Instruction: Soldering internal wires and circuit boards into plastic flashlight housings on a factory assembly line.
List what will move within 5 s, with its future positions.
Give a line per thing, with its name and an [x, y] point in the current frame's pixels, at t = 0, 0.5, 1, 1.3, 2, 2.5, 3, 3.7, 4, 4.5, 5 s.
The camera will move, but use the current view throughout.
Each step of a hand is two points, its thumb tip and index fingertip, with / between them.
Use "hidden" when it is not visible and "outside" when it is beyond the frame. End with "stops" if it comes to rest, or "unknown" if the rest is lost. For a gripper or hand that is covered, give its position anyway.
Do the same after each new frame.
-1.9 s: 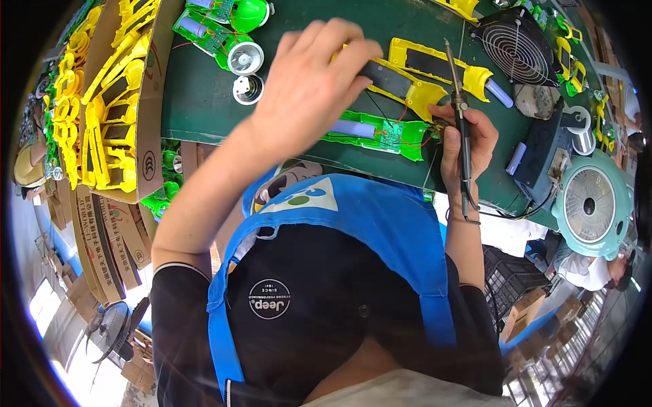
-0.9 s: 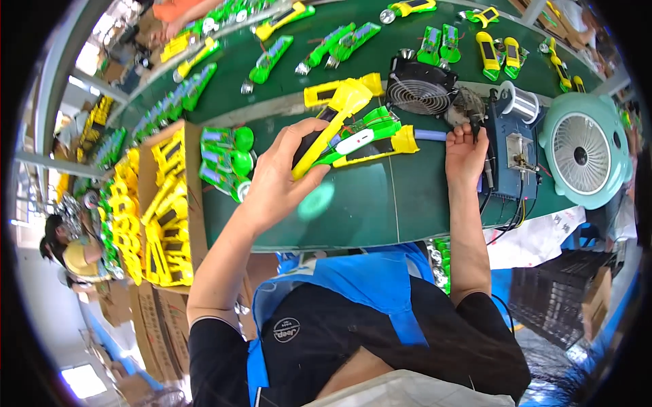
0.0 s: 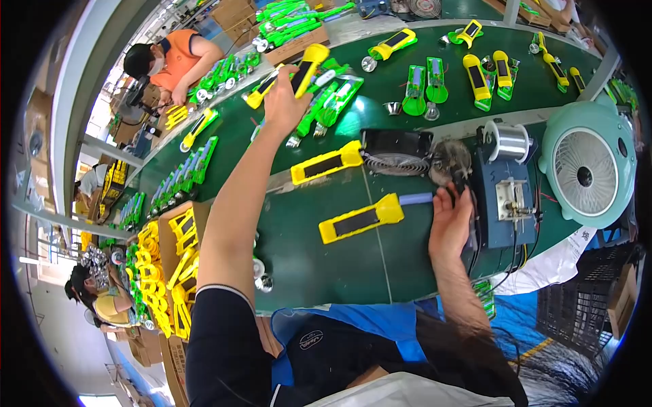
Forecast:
soldering iron: [466, 203] [468, 213] [491, 223] [489, 222] [432, 209] [418, 220] [391, 233] [397, 227] [407, 228] [407, 217] [404, 206]
yellow and green flashlight assembly: [311, 71] [344, 73] stops
pair of green flashlight housings: [426, 84] [426, 84] [424, 75] [437, 80] [173, 349] [247, 357] hidden hidden hidden hidden hidden
pair of green flashlight housings: [331, 104] [331, 104] [331, 104] [331, 104] [331, 104] [331, 104] [331, 104] [362, 82] [366, 76] [310, 88] [229, 392]
left hand: [309, 96]/[295, 73] [330, 80]/[323, 67] [432, 69]/[412, 59] [447, 88]/[440, 60] [180, 347]/[158, 347] [256, 375]/[240, 376] [235, 218]/[232, 202] [368, 93]/[356, 73] [372, 93]/[375, 67] [312, 132]/[295, 101] [233, 385]/[222, 393]
right hand: [469, 195]/[463, 183] [463, 228]/[475, 214] [489, 243]/[497, 233] [487, 244]/[498, 234] [423, 215]/[423, 196] [394, 207]/[394, 193] [384, 238]/[384, 225] [388, 234]/[394, 217] [394, 235]/[400, 216] [403, 227]/[406, 208] [398, 209]/[397, 192]

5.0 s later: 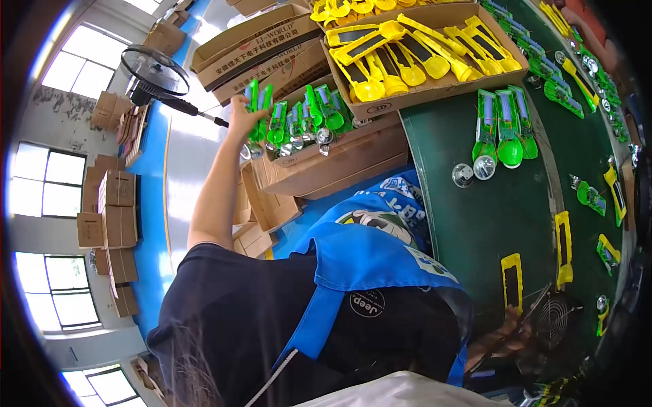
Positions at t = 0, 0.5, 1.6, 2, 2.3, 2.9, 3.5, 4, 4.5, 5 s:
soldering iron: [517, 328] [509, 320] [526, 298] outside [523, 356] [489, 340] [490, 334] [491, 338] [485, 333] [486, 330]
yellow cover with solar panel: [512, 285] [512, 285] [533, 257] [532, 265] stops
pair of green flashlight housings: [258, 110] [298, 113] hidden hidden hidden hidden hidden hidden hidden hidden
green flashlight housing with circuit board: hidden hidden [498, 263] [501, 282] [507, 275] [513, 272] [518, 278] stops
left hand: [269, 109]/[250, 97] [286, 85]/[276, 73] [494, 266]/[513, 230] [484, 246]/[517, 255] [485, 252]/[509, 259] [494, 268]/[508, 279] [503, 271]/[511, 271] [497, 277]/[508, 279] [499, 272]/[507, 275] [501, 272]/[507, 273]
right hand: [517, 323]/[528, 322] [506, 309]/[520, 309] [524, 289]/[534, 292] outside [518, 356]/[524, 350] [490, 349]/[491, 343] [491, 345]/[492, 340] [491, 348]/[492, 342] [486, 338]/[487, 338] [484, 335]/[486, 337]

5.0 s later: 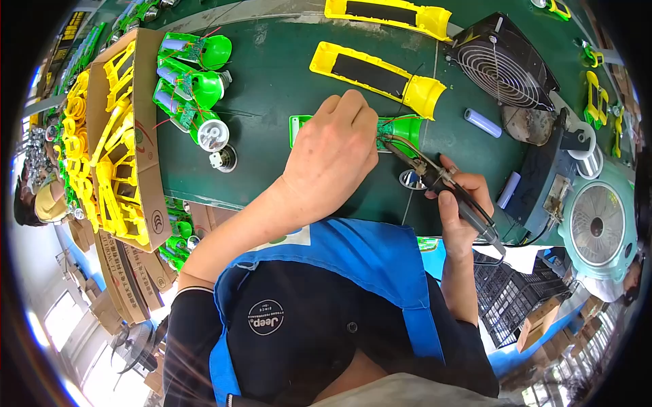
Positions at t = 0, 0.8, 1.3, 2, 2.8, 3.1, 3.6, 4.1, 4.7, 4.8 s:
soldering iron: [440, 180] [463, 169] [471, 153] [426, 111] [436, 136] [431, 135] [438, 143] [438, 137] stops
yellow cover with solar panel: [377, 77] [377, 77] [377, 77] [370, 83] [379, 114] stops
left hand: [360, 136]/[361, 133] [360, 138]/[361, 134] [362, 136]/[364, 131] [343, 108]/[340, 106] [338, 93]/[335, 90] [336, 92]/[334, 90] [335, 92]/[334, 93] stops
right hand: [443, 190]/[453, 180] [469, 190]/[479, 170] [477, 174]/[484, 155] [412, 114]/[428, 93] [435, 129]/[432, 125] [428, 131]/[430, 126] [443, 143]/[445, 134] stops

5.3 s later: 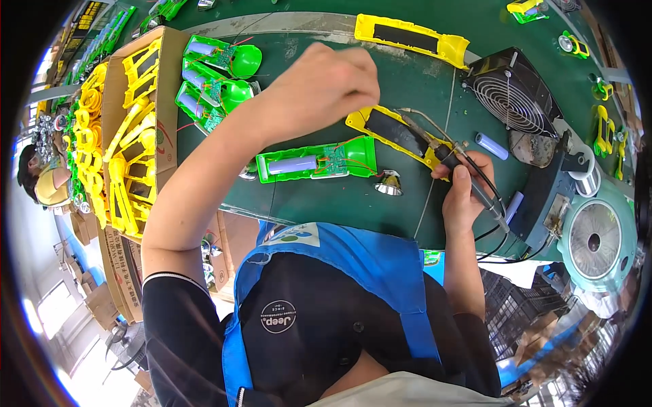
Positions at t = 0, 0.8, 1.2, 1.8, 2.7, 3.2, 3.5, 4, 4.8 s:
soldering iron: [448, 159] [474, 154] [472, 168] [469, 172] [455, 158] [478, 159] [476, 175] [459, 178] [446, 187]
green flashlight housing with circuit board: [318, 162] [361, 167] [365, 163] stops
left hand: [360, 106]/[360, 103] [392, 149]/[398, 146] [391, 138]/[392, 139] [387, 143]/[392, 141] [390, 143]/[392, 139] [284, 167]/[287, 158] [338, 163]/[340, 157] [357, 177]/[360, 171] [356, 169]/[356, 170]
right hand: [460, 165]/[462, 157] [488, 167]/[481, 151] [480, 165]/[475, 160] [471, 170]/[470, 164] [460, 173]/[464, 157] [488, 178]/[487, 161] [492, 189]/[485, 171] [477, 177]/[465, 166] [453, 182]/[451, 171]

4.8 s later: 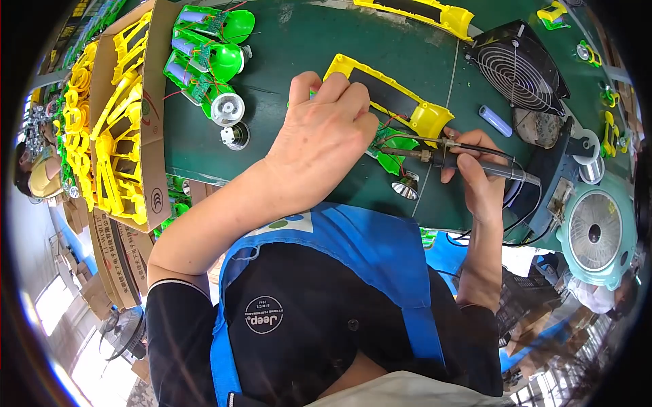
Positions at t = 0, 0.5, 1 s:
soldering iron: [448, 161] [444, 160] [469, 165]
right hand: [457, 155]/[453, 144] [450, 158]/[450, 148] [481, 167]/[475, 154]

